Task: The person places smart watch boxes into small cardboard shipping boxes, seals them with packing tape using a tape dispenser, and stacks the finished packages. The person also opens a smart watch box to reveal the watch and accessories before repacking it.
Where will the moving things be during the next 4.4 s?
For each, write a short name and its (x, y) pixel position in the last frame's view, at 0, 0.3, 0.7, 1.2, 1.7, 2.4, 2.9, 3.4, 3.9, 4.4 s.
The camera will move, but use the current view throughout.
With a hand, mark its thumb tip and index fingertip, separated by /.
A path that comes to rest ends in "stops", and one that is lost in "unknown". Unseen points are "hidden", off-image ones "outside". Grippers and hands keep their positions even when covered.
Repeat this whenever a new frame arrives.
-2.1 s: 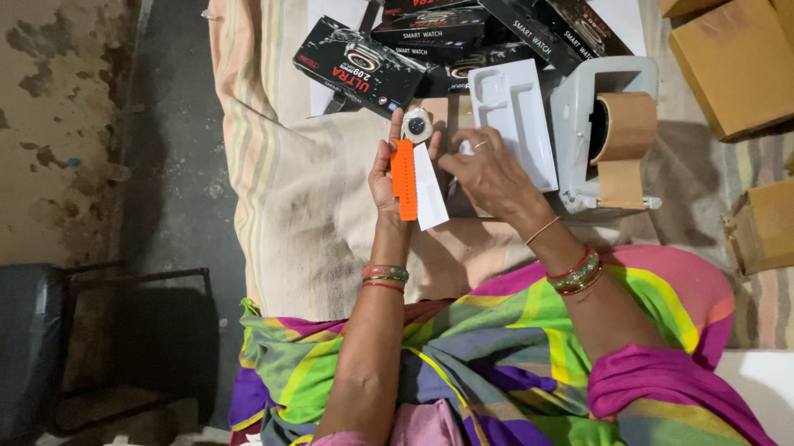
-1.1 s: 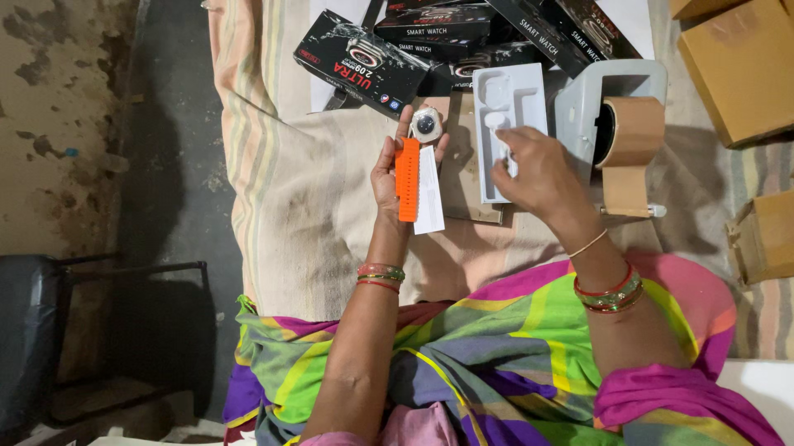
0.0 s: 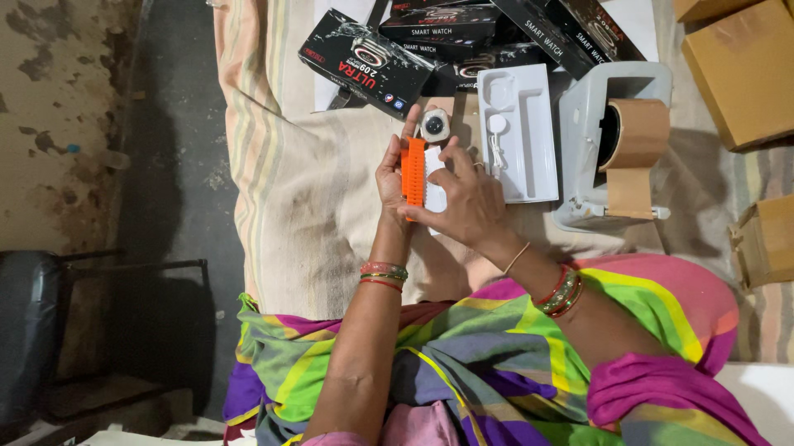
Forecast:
white plastic tray: (519, 134) (519, 134) (519, 134) (512, 131) (504, 132) (485, 136) (492, 136) stops
long orange watch strap: (416, 180) (428, 162) (554, 101) (530, 125) (514, 134) stops
short orange watch strap: (406, 173) (408, 172) (408, 171) (409, 170) (406, 170) (404, 172) (408, 167) (495, 111) (504, 134) (512, 153)
white folded leaflet: (434, 177) (439, 159) (448, 180) (448, 179) (445, 179) (442, 180) (436, 158) (442, 183) stops
left hand: (391, 134)/(417, 107) (391, 133)/(416, 106) (390, 133)/(414, 107) (389, 132)/(412, 106) (383, 133)/(408, 105) (382, 136)/(407, 108) (358, 141)/(410, 105) (345, 142)/(407, 103) stops
right hand: (409, 209)/(434, 183) (431, 189)/(440, 186) (537, 138)/(546, 145) (541, 156)/(542, 157) (546, 145)/(555, 137) (510, 133)/(520, 128) (395, 203)/(392, 173) (501, 135)/(502, 115) (511, 140)/(517, 121) (438, 185)/(450, 167)

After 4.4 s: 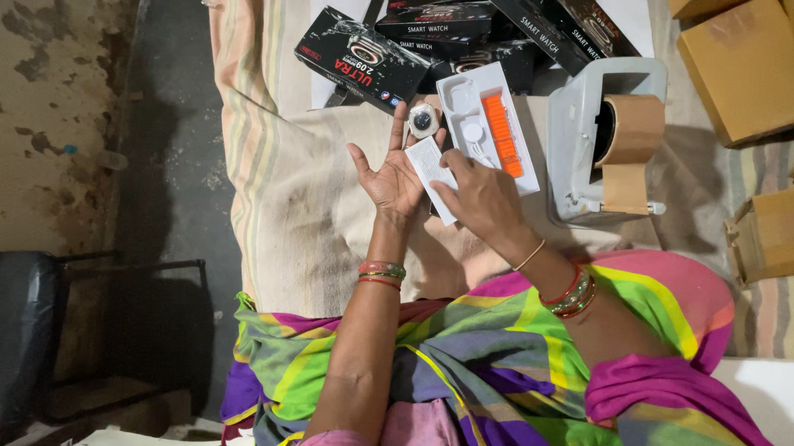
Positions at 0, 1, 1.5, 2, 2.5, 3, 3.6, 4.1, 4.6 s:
white plastic tray: (488, 134) (488, 134) (488, 134) (488, 134) (488, 134) (488, 134) (488, 134) (488, 134) (469, 154)
white folded leaflet: (435, 180) (550, 100) (547, 79) (544, 94) (540, 112) stops
smart watch body: (423, 120) (401, 153) (399, 157) (403, 155) (408, 165) (461, 137) (526, 128) (516, 130) (492, 125)
left hand: (341, 144)/(403, 102) (368, 135)/(412, 111) (351, 139)/(415, 110) (349, 140)/(413, 107) (352, 142)/(419, 107) (347, 139)/(409, 103) (358, 139)/(414, 109) (455, 151)/(428, 140) (443, 163)/(428, 165)
right hand: (434, 184)/(446, 166) (556, 104)/(572, 59) (556, 111)/(548, 101) (502, 128)/(508, 116) (409, 179)/(408, 138) (486, 120)/(463, 121) (605, 83)/(497, 62) (576, 89)/(502, 92) (502, 121)/(495, 105)

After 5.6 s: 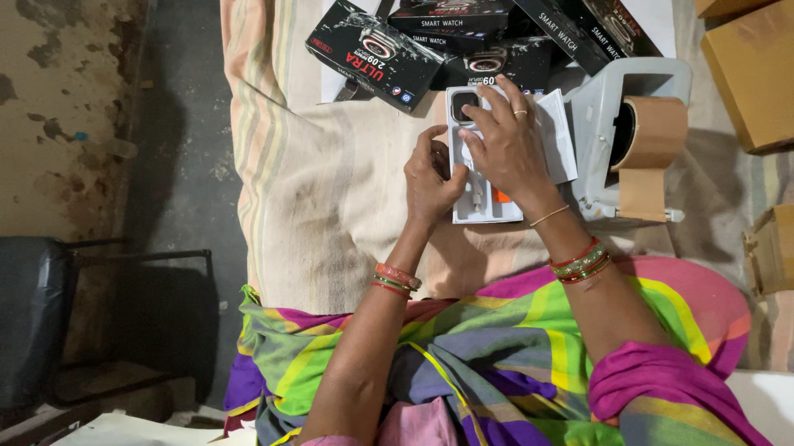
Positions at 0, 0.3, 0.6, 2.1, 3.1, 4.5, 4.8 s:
white plastic tray: (484, 155) (475, 149) (473, 149) (464, 137) hidden hidden hidden
white folded leaflet: (557, 136) (540, 114) (537, 115) (462, 145) hidden hidden hidden
smart watch body: (464, 107) (448, 99) (448, 99) (448, 99) hidden hidden hidden
black smart watch box: (476, 185) (476, 185) (476, 185) (491, 119) (478, 144) (497, 151) (475, 135)
left hand: (459, 163)/(445, 131) (449, 154)/(423, 113) (448, 154)/(427, 113) (444, 143)/(423, 110) (441, 136)/(435, 120) (461, 127)/(425, 98) (449, 124)/(437, 115)
right hand: (466, 134)/(470, 109) (549, 127)/(554, 89) (554, 134)/(554, 111) (493, 144)/(517, 117) (450, 210)/(475, 122) (477, 199)/(494, 125) (460, 189)/(493, 108)

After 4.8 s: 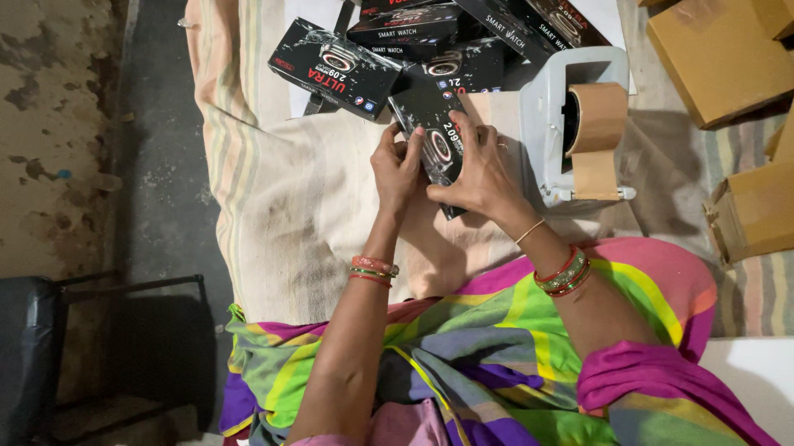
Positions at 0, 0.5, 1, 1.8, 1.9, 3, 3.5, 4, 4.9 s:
black smart watch box: (439, 140) (437, 147) (442, 138) (466, 117) (476, 110) (470, 119) (458, 119) (354, 124) (563, 53)
taped brown cardboard box: (720, 56) (720, 56) (720, 56) (720, 56) (720, 56) (694, 51) outside (452, 103) (444, 135)
left hand: (418, 132)/(406, 123) (407, 136)/(400, 116) (421, 143)/(390, 103) (438, 157)/(396, 105) (436, 153)/(395, 104) (437, 149)/(401, 107) (426, 148)/(403, 113) (332, 167)/(333, 147) (458, 162)/(406, 126)
right hand: (433, 193)/(456, 113) (449, 142)/(456, 99) (452, 136)/(462, 98) (460, 127)/(477, 87) (456, 131)/(480, 82) (707, 76)/(705, 87) (773, 30)/outside (478, 160)/(465, 132) (525, 102)/(534, 63)

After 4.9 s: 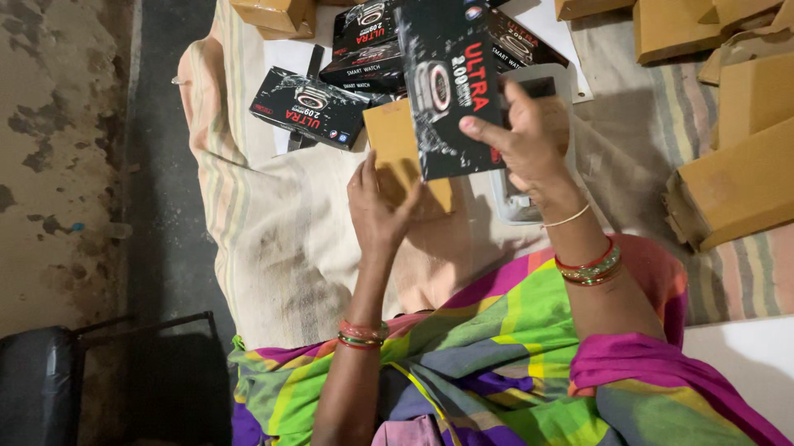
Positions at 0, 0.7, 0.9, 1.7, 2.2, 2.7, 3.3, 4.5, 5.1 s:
black smart watch box: (452, 84) (445, 133) (444, 140) (453, 206) stops
taped brown cardboard box: (407, 159) (365, 167) (365, 155) (433, 134) (469, 124) (461, 123) (441, 134) (437, 143) (753, 49)
left hand: (420, 182)/(368, 154) (390, 228)/(306, 175) (387, 231)/(300, 173) (378, 199)/(345, 168) (383, 186)/(382, 164) (386, 188)/(377, 162) (352, 191)/(331, 151) (365, 184)/(341, 155) (377, 190)/(377, 181)
right hand: (462, 124)/(468, 88) (454, 152)/(475, 89) (462, 161)/(466, 121) (489, 129)/(486, 97) (549, 90)/(540, 63) (535, 103)/(536, 46) (512, 131)/(521, 140) (519, 125)/(512, 73) (793, 83)/(784, 69)

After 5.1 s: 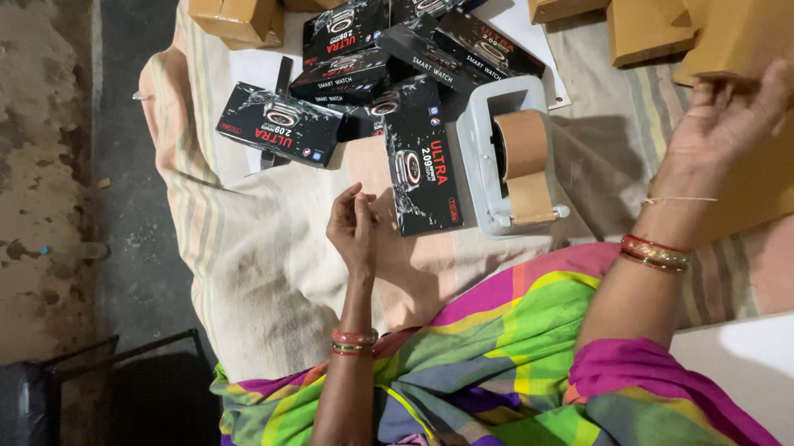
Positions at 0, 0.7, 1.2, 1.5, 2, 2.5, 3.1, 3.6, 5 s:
taped brown cardboard box: (738, 40) (709, 95) stops
brown cardboard box with loose flap: (725, 6) (725, 6) (674, 7) (659, 2) (364, 198) (378, 209) (366, 197) (377, 190) (388, 181)
left hand: (360, 197)/(359, 188) (375, 202)/(372, 191) (380, 205)/(374, 194) (386, 206)/(380, 195) (291, 222)/(293, 191) (383, 206)/(327, 140) (436, 223)/(436, 193) (439, 201)/(417, 180) (395, 187)/(392, 194)
right hand: (780, 73)/(770, 57) (653, 37)/(683, 14) (636, 20)/outside outside (452, 197)/(433, 210) (396, 213)/(415, 134) (430, 206)/(438, 111) (478, 204)/(428, 117) (437, 213)/(416, 154)

